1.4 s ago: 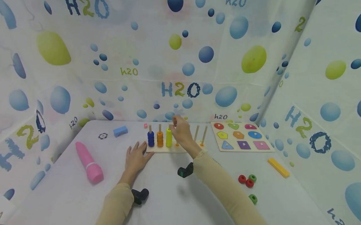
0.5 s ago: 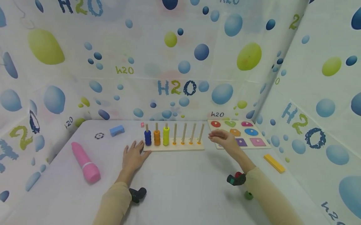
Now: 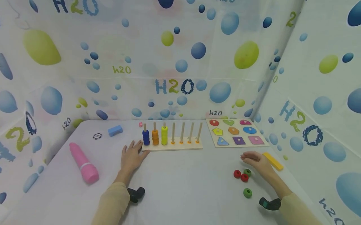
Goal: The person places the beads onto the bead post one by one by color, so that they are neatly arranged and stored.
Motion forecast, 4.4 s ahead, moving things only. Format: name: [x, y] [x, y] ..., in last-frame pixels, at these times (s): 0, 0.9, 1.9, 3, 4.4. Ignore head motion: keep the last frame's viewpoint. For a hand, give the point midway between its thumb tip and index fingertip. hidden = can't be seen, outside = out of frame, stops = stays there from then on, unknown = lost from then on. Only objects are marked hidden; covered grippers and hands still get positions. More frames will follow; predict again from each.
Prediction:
green wooden bead: [248, 173] [247, 171] [194, 132] [173, 126] [173, 142]
right hand: [238, 156] [242, 169] [190, 130] [171, 119] [234, 166]

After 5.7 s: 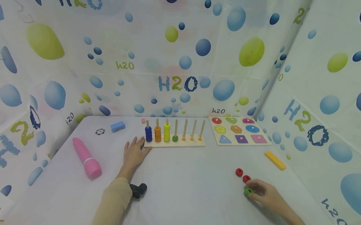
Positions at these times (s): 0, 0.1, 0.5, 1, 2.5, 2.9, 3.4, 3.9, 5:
green wooden bead: [248, 193] [245, 189] [223, 160] [198, 134] [175, 136] stops
red wooden bead: [239, 173] [239, 173] [239, 173] [239, 173] [239, 173] [239, 173] [239, 173] [239, 173] [220, 157]
right hand: [241, 188] [239, 184] [218, 158] [194, 131] [181, 116] [206, 128] [224, 147] [230, 168] [214, 153]

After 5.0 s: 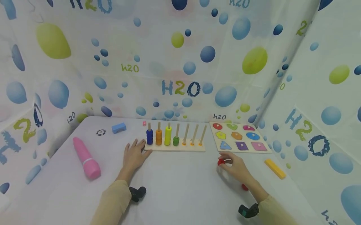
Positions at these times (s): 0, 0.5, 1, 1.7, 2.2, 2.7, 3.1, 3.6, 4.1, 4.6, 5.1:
red wooden bead: [221, 162] [202, 137] [191, 124] [185, 141] stops
red wooden bead: [245, 187] [245, 187] [245, 187] [245, 187] [245, 187] [245, 187] [245, 187] [245, 186] [225, 167] [202, 138] [191, 123]
right hand: [215, 158] [197, 134] [186, 121] [186, 119] [199, 131] [225, 161] [236, 176] [238, 184] [218, 164] [196, 136] [186, 121]

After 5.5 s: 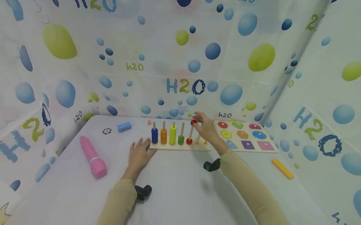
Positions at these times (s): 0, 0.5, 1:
red wooden bead: [193, 122] [190, 139] [190, 139]
right hand: [190, 118] [201, 118] unknown

